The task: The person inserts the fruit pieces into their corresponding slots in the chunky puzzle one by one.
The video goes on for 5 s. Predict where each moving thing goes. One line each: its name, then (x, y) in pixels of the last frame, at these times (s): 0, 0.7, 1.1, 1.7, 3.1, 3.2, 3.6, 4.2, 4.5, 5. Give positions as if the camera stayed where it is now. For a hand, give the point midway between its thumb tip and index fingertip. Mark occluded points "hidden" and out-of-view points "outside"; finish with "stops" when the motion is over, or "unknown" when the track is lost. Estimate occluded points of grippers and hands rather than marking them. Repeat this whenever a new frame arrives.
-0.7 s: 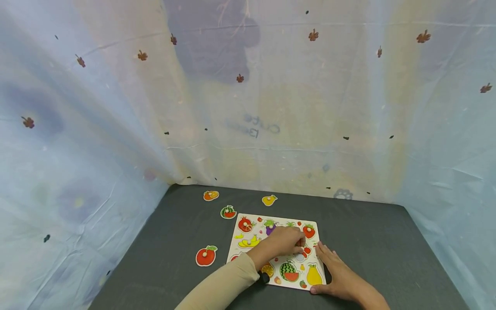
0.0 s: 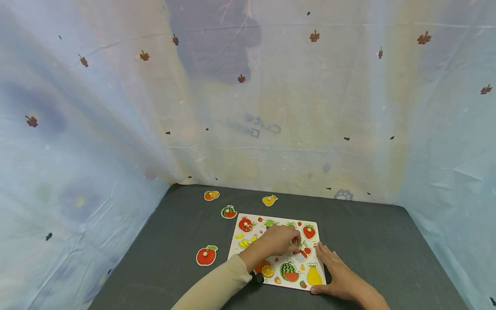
left hand: (296, 250) (275, 244) (258, 240) (239, 238) (204, 253) (204, 253) (202, 256) (202, 257) (202, 256) (209, 252)

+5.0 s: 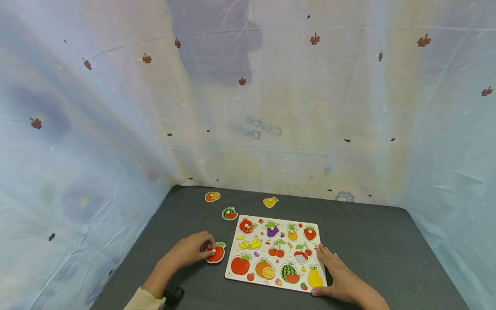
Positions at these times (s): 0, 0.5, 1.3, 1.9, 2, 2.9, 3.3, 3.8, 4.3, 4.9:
red apple puzzle piece: (215, 253) (223, 254) (233, 258) (240, 263) stops
left hand: (210, 253) (218, 254) (229, 258) (234, 262) (235, 262) (236, 265) (236, 265) (236, 265) (234, 261) (221, 237)

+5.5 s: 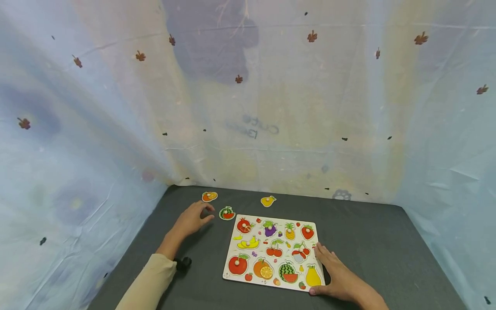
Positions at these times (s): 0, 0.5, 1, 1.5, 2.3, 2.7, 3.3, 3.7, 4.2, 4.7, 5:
orange fruit puzzle piece: (209, 197) (209, 197) (209, 197) (210, 196) (210, 197) (209, 201) (211, 202) (216, 204) (226, 208) (236, 216) (242, 221)
left hand: (209, 216) (205, 205) (206, 198) (205, 197) (205, 199) (203, 200) (205, 202) (210, 203) (221, 208) (232, 215) (238, 221)

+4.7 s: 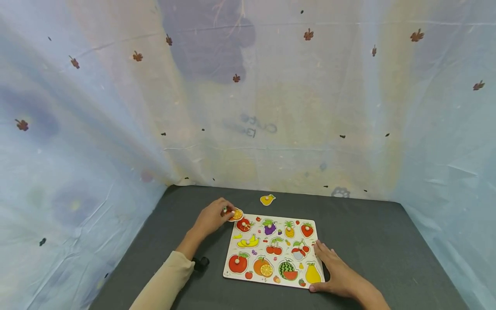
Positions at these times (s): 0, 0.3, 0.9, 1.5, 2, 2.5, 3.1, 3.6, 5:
orange fruit puzzle piece: (236, 215) (241, 220) (253, 233) (262, 248) (264, 259) (264, 267) stops
left hand: (231, 215) (237, 220) (249, 233) (257, 247) (261, 259) (262, 265) (262, 268) (262, 268) (244, 236)

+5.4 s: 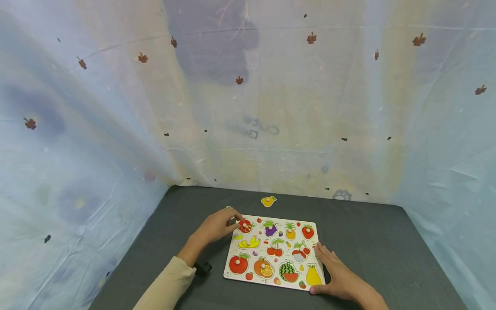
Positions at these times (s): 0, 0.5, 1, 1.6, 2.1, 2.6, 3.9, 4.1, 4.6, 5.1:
watermelon puzzle piece: (229, 208) (229, 208) (229, 208) (229, 213) (229, 213) (229, 213) (259, 227) (264, 230) (273, 242) (282, 255)
left hand: (237, 225) (230, 217) (225, 212) (224, 214) (223, 214) (223, 214) (254, 228) (258, 231) (268, 242) (277, 256)

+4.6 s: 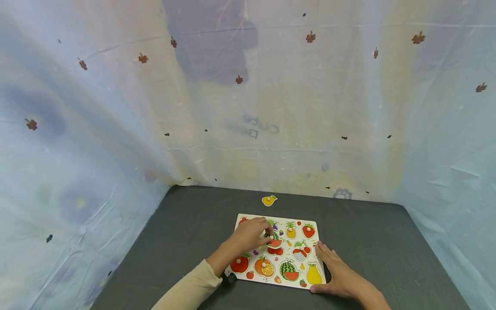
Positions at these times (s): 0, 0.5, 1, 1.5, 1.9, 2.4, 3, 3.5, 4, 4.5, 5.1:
watermelon puzzle piece: (274, 241) (282, 254) (286, 268) (289, 272) stops
left hand: (269, 241) (278, 255) (282, 266) (284, 271) (284, 272) (285, 272) (284, 272) (272, 261) (251, 250) (238, 253) (239, 259)

